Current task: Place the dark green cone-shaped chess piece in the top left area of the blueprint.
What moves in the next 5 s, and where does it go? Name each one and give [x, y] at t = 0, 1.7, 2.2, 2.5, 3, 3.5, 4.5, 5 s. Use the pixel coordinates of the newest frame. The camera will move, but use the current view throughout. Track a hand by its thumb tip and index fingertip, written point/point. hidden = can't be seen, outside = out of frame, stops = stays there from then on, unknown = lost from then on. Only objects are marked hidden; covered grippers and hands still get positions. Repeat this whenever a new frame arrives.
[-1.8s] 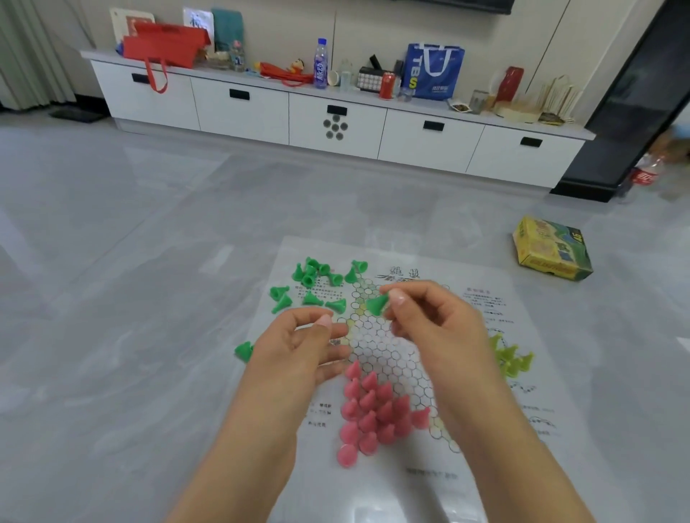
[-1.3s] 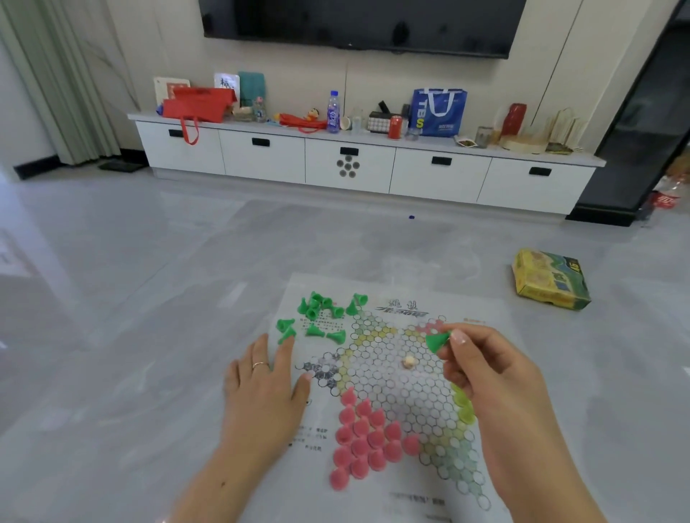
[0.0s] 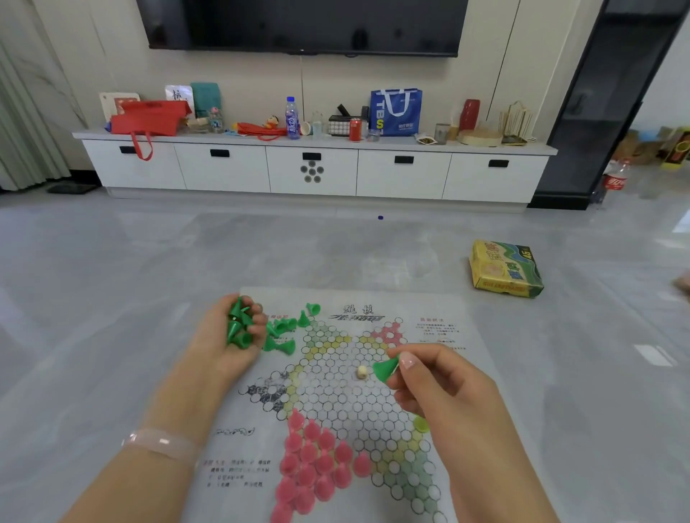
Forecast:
dark green cone piece: [384, 370] [309, 316] stops
bunch of dark green cones: [239, 325] [218, 297] [256, 300] hidden hidden hidden hidden hidden
left hand: [244, 296]/[250, 305] [223, 279]/[235, 289] [265, 277]/[275, 292] unknown
right hand: [399, 355]/[383, 358] [308, 302]/[305, 304] [306, 302]/[304, 299] unknown

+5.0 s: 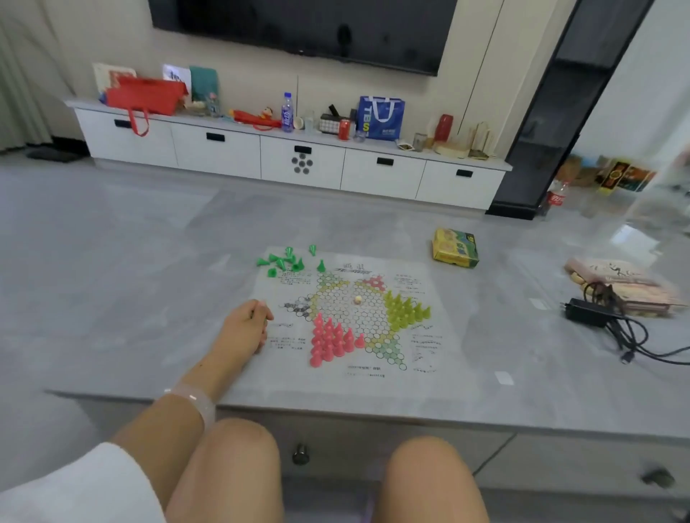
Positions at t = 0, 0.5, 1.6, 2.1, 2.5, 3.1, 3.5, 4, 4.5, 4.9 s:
dark green cone piece: hidden hidden [313, 262] [335, 244] [325, 263] stops
dark green cone piece: hidden hidden hidden hidden hidden hidden hidden hidden [297, 258] [323, 252]
bunch of dark green cones: hidden hidden [319, 286] [285, 282] [284, 281] [281, 279] [285, 281] [280, 282] [276, 282] [272, 282]

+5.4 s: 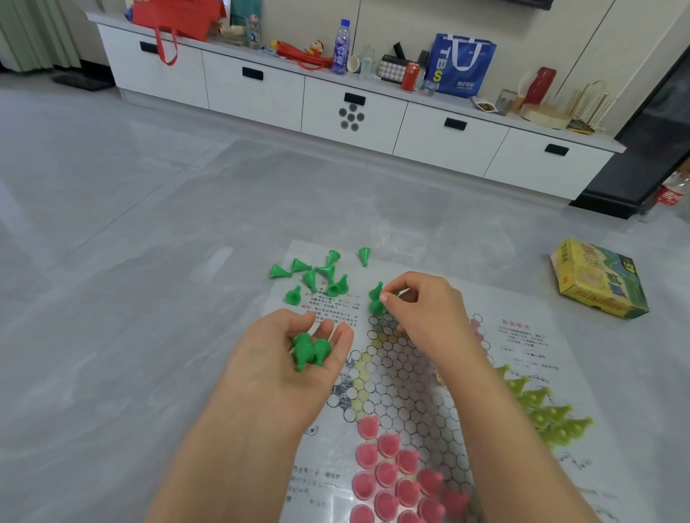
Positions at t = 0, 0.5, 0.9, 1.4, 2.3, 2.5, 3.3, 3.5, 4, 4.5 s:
dark green cone piece: hidden hidden hidden [336, 328] [408, 308] [408, 311] [404, 311] [404, 312] [405, 310] hidden
dark green cone piece: hidden hidden hidden hidden [328, 293] [356, 312] [352, 331] [353, 330] [352, 315] [355, 285]
bunch of dark green cones: [309, 350] [314, 348] [323, 335] [328, 315] hidden hidden hidden hidden hidden hidden
left hand: [323, 318]/[328, 306] [329, 327]/[336, 302] [331, 286]/[343, 282] [343, 288]/[357, 296] [346, 289]/[362, 271] [370, 298]/[392, 279] [366, 308]/[380, 289] [365, 306]/[380, 289] [366, 304]/[360, 278] [339, 272]/[351, 294]
right hand: [382, 289]/[378, 293] [382, 288]/[377, 290] [362, 261]/[342, 266] [313, 334]/[309, 323] [415, 289]/[412, 292] [413, 295]/[408, 297] [412, 293]/[406, 295] [411, 293]/[405, 297] [417, 281]/[413, 280] [363, 289]/[356, 289]

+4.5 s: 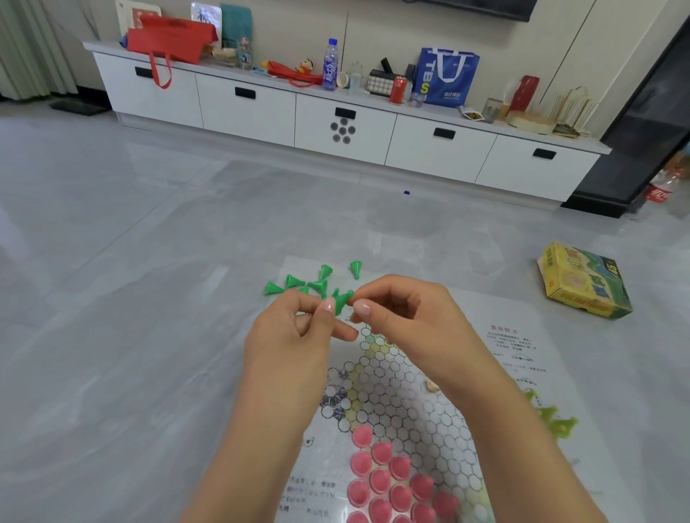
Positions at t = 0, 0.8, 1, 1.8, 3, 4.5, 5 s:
dark green cone piece: [342, 301] [391, 322] [382, 325] [380, 328] hidden hidden [379, 327]
dark green cone piece: hidden hidden hidden hidden hidden [331, 296] [372, 287]
left hand: [327, 288]/[339, 309] [300, 331]/[325, 299] [300, 324]/[326, 296] [316, 319]/[328, 290] [276, 322]/[293, 281] [322, 302]/[355, 305] [314, 312]/[337, 320]
right hand: [349, 304]/[343, 304] [392, 301]/[387, 306] [389, 308]/[384, 313] [388, 310]/[382, 315] [322, 278]/[318, 266] [319, 300]/[319, 303] [365, 287]/[361, 290]

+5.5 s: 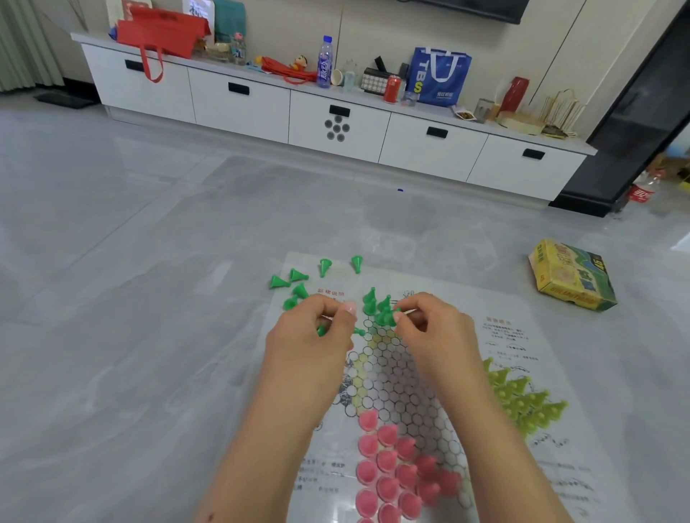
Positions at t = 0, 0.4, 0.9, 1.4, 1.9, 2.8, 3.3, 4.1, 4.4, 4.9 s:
dark green cone piece: [391, 320] [370, 322] stops
dark green cone piece: [357, 331] [324, 314] [326, 314] [322, 306] [396, 296] [410, 322] [409, 322] hidden hidden hidden
dark green cone piece: hidden hidden hidden hidden hidden [327, 328] [326, 330] [335, 305] [345, 310] [399, 324]
left hand: [350, 295]/[361, 314] [307, 288]/[324, 305] [309, 286]/[327, 302] [305, 276]/[322, 300] [319, 308]/[329, 299] [332, 318]/[341, 305] [331, 319]/[342, 307] [321, 294]/[339, 299] [331, 294]/[340, 291] [313, 339]/[335, 303]
right hand: [398, 310]/[391, 305] [374, 307]/[371, 302] [377, 306]/[373, 304] [325, 304]/[315, 306] [409, 283]/[403, 286] [420, 304]/[412, 307] [419, 305]/[410, 307] [346, 304]/[327, 300] [350, 304]/[337, 306] [409, 310]/[402, 314]

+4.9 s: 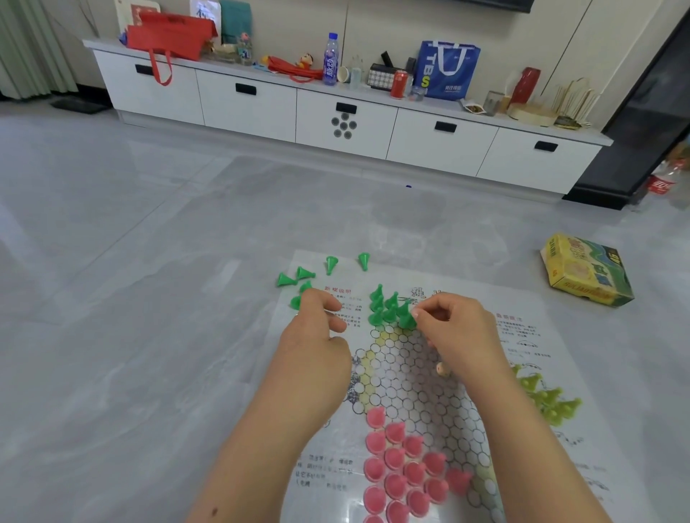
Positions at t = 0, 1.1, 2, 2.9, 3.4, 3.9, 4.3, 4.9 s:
dark green cone piece: hidden hidden [326, 324] [339, 322] [399, 321] [393, 325] stops
left hand: [319, 336]/[340, 301] [321, 337]/[343, 305] [315, 308]/[330, 279] [328, 297]/[343, 260] [325, 299]/[342, 285] [287, 321]/[282, 299] [313, 293]/[295, 266] [310, 289]/[307, 259]
right hand: [416, 307]/[409, 311] [412, 310]/[404, 312] [357, 302]/[349, 300] [336, 304]/[335, 312] [404, 299]/[397, 307] [393, 307]/[391, 317] [395, 308]/[392, 319] [427, 282]/[413, 305]

